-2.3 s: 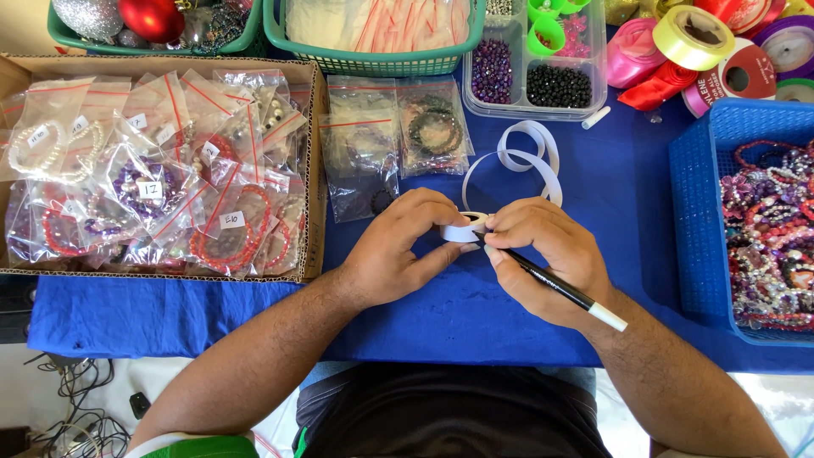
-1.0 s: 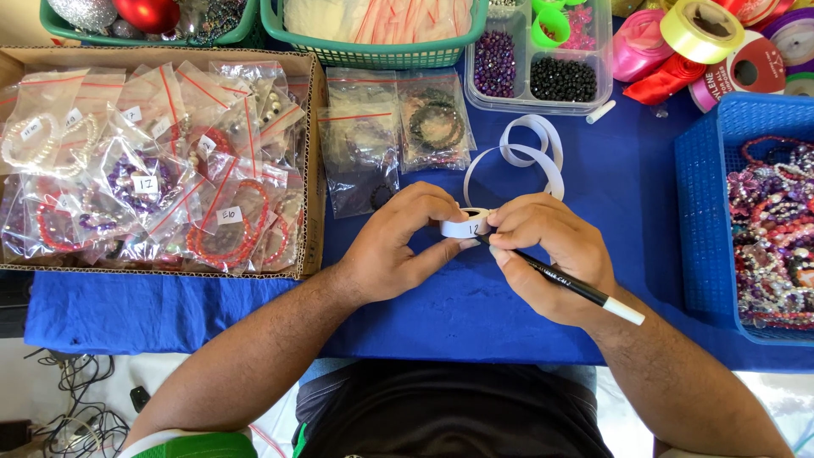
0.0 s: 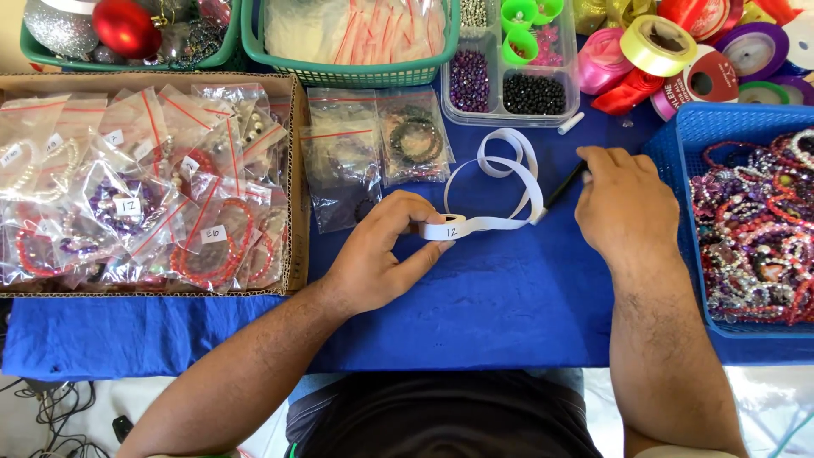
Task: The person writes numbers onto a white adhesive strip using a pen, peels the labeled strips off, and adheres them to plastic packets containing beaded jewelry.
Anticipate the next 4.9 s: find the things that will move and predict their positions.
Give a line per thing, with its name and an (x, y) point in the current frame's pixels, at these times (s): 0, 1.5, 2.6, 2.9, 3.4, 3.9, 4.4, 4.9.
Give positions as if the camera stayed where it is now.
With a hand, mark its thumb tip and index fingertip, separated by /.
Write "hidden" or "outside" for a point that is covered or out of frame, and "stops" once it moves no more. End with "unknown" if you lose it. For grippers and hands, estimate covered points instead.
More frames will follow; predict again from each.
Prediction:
black pen with white end: (560, 191) (558, 161) stops
plastic packet with small dark bead ring: (346, 181) (346, 181) (346, 181) (346, 181) (346, 181) (346, 181) (351, 169) (420, 216)
white label marked 12: (452, 232) (457, 228) (462, 225) (461, 223) (458, 229) (478, 203) (478, 201) (474, 225)
left hand: (440, 250)/(437, 226) (442, 250)/(440, 222) (444, 250)/(443, 221) (446, 249)/(443, 220) (441, 240)/(433, 213) (453, 278)/(454, 245) (394, 208)/(369, 199) (412, 218)/(402, 206)
right hand: (589, 182)/(585, 154) (467, 238)/(478, 218) (465, 239)/(469, 212) (458, 237)/(466, 210) (465, 235)/(472, 226) (478, 225)/(488, 203) (479, 225)/(493, 204) (488, 232)/(490, 223)

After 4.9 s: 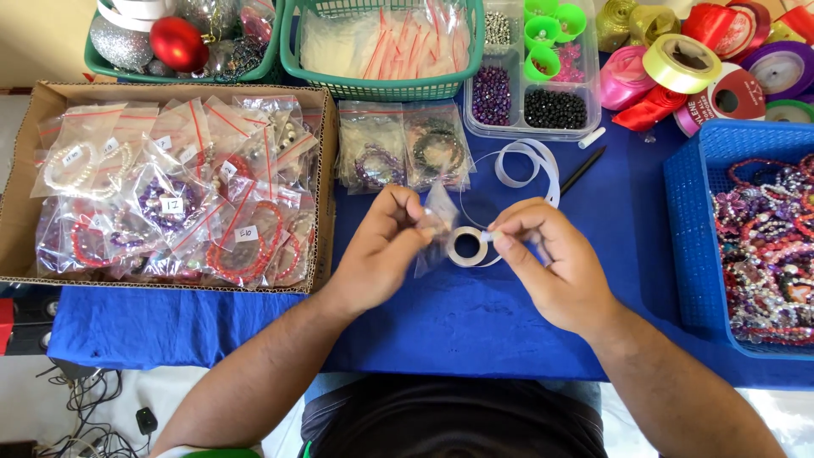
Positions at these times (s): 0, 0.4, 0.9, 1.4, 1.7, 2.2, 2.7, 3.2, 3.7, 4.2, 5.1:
black pen with white end: (577, 174) (577, 174) (577, 174) (577, 174) (577, 174) (577, 174) (577, 174) (577, 174) (573, 214) (634, 222) (517, 251)
plastic packet with small dark bead ring: (435, 226) (466, 225) (469, 228) (473, 230) (477, 228) (454, 217) (163, 134) (224, 156) stops
white label marked 12: (487, 237) (468, 253) (470, 246) (475, 242) (472, 240) (446, 231) (333, 196) (211, 157) stops
left hand: (427, 229)/(418, 217) (436, 249)/(436, 221) (453, 253)/(444, 223) (457, 252)/(441, 226) (458, 249)/(447, 224) (437, 243)/(419, 208) (169, 160)/(133, 124) (428, 268)/(439, 239) (463, 275)/(461, 251) (465, 272)/(467, 251) (459, 262)/(462, 229)
right hand: (501, 244)/(504, 236) (481, 256)/(486, 249) (480, 246)/(486, 237) (501, 227)/(520, 203) (490, 247)/(526, 187) (507, 230)/(546, 175) (492, 230)/(504, 202) (577, 177)/(591, 167) (588, 208)/(579, 195) (613, 190)/(609, 186) (482, 258)/(479, 225)

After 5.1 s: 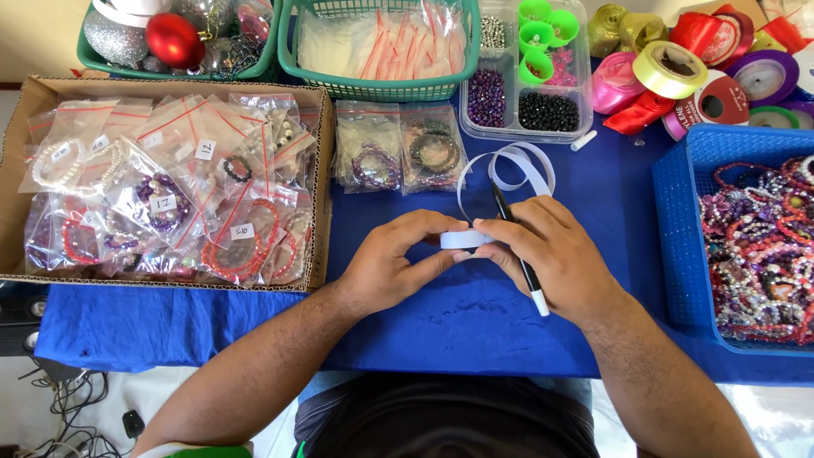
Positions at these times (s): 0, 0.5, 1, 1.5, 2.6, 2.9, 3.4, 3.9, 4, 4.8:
black pen with white end: (520, 248) (541, 244) (555, 277) (546, 274) (563, 273) (558, 272) (552, 272) (548, 273) (550, 274) (602, 192)
right hand: (481, 256)/(478, 223) (501, 247)/(502, 207) (501, 261)/(505, 248) (495, 253)/(502, 243) (503, 253)/(514, 242) (503, 256)/(509, 244) (499, 251)/(507, 241) (495, 250)/(502, 242) (498, 250)/(505, 244) (604, 183)/(603, 147)

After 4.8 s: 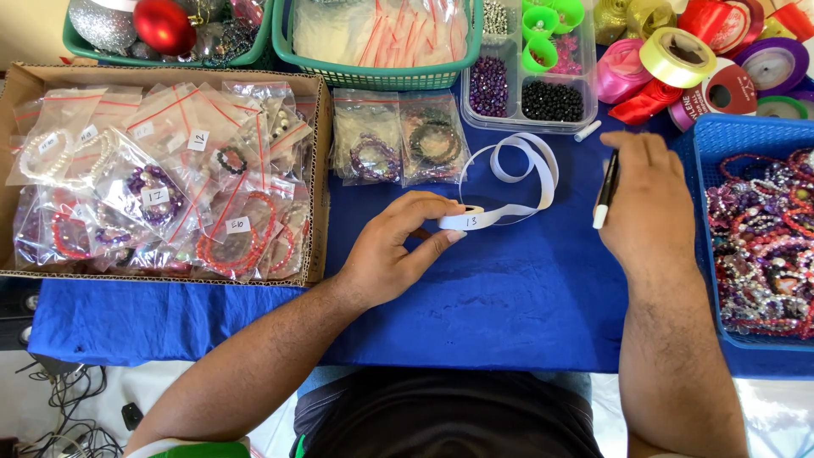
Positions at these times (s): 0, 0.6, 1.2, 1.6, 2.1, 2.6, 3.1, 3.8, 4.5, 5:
black pen with white end: (608, 186) (566, 176) stops
plastic packet with black bead bracelet: (434, 141) (434, 141) (434, 141) (434, 141) (434, 141) (434, 141) (434, 141) (421, 205) (467, 233) (468, 237)
white label marked 13: (472, 221) (474, 222) (477, 223) (480, 221) (483, 217) (501, 208) (512, 205) (503, 227) (473, 231) (474, 236)
left hand: (454, 241)/(461, 212) (455, 245)/(463, 214) (457, 249)/(461, 216) (456, 247)/(460, 213) (456, 241)/(460, 211) (454, 244)/(461, 223) (448, 205)/(436, 174) (426, 200)/(404, 166) (457, 245)/(455, 182) (462, 245)/(459, 186)
right hand: (609, 177)/(609, 140) (545, 190)/(554, 168) (473, 237)/(485, 208) (476, 235)/(491, 212) (481, 232)/(489, 222) (509, 217)/(520, 209) (505, 223)/(522, 207) (504, 239)/(516, 222) (479, 238)/(489, 227) (485, 233)/(511, 199)

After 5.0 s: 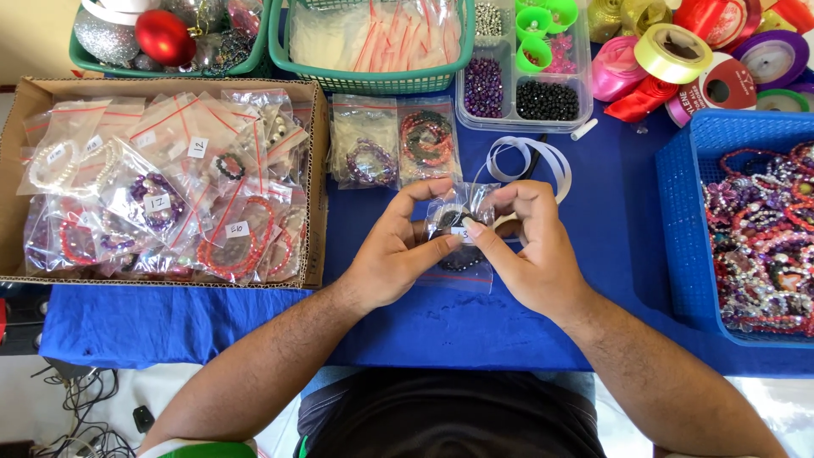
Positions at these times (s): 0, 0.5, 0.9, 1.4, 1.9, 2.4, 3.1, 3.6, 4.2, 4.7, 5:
black pen with white end: (528, 172) (528, 172) (528, 172) (528, 172) (528, 172) (544, 196) (625, 148) (658, 147) (530, 279) (516, 279) (518, 277)
plastic packet with black bead bracelet: (458, 235) (416, 216) (154, 170) (159, 176) stops
white label marked 13: (462, 234) (416, 217) (308, 195) (160, 166) stops
left hand: (453, 243)/(448, 185) (408, 227)/(393, 165) (149, 158)/(116, 105) (385, 227)/(385, 194) (447, 250)/(447, 224) (445, 245)/(444, 224) (447, 244)/(442, 208) (445, 242)/(445, 209) (452, 253)/(457, 221) stops
right hand: (475, 231)/(500, 196) (494, 222)/(517, 196) (487, 221)/(507, 194) (547, 173)/(563, 166) (553, 194)/(543, 169) (546, 203)/(549, 181) (613, 170)/(618, 130) (622, 134)/(676, 110) (496, 263)/(496, 246) (486, 257)/(489, 247) (484, 258)/(486, 248)

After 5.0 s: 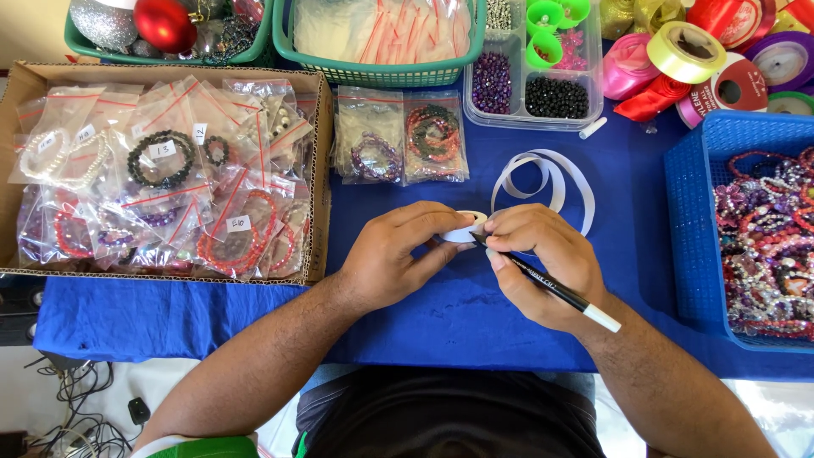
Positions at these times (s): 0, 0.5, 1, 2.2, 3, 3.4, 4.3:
black pen with white end: (544, 281) (557, 277) (558, 279) (617, 188) (611, 192) stops
roll of white adhesive labels: (464, 228) (464, 228) (466, 230) (461, 220) (462, 213) stops
left hand: (457, 252)/(471, 219) (459, 253)/(471, 218) (459, 255)/(471, 222) (452, 241)/(459, 211) (451, 238)/(452, 206) (452, 240)/(458, 207) (455, 240)/(463, 211)
right hand: (493, 255)/(497, 246) (505, 253)/(507, 242) (503, 254)/(505, 245) (628, 179)/(624, 141) (489, 228)/(508, 194) (471, 233)/(483, 203) (473, 237)/(492, 213)

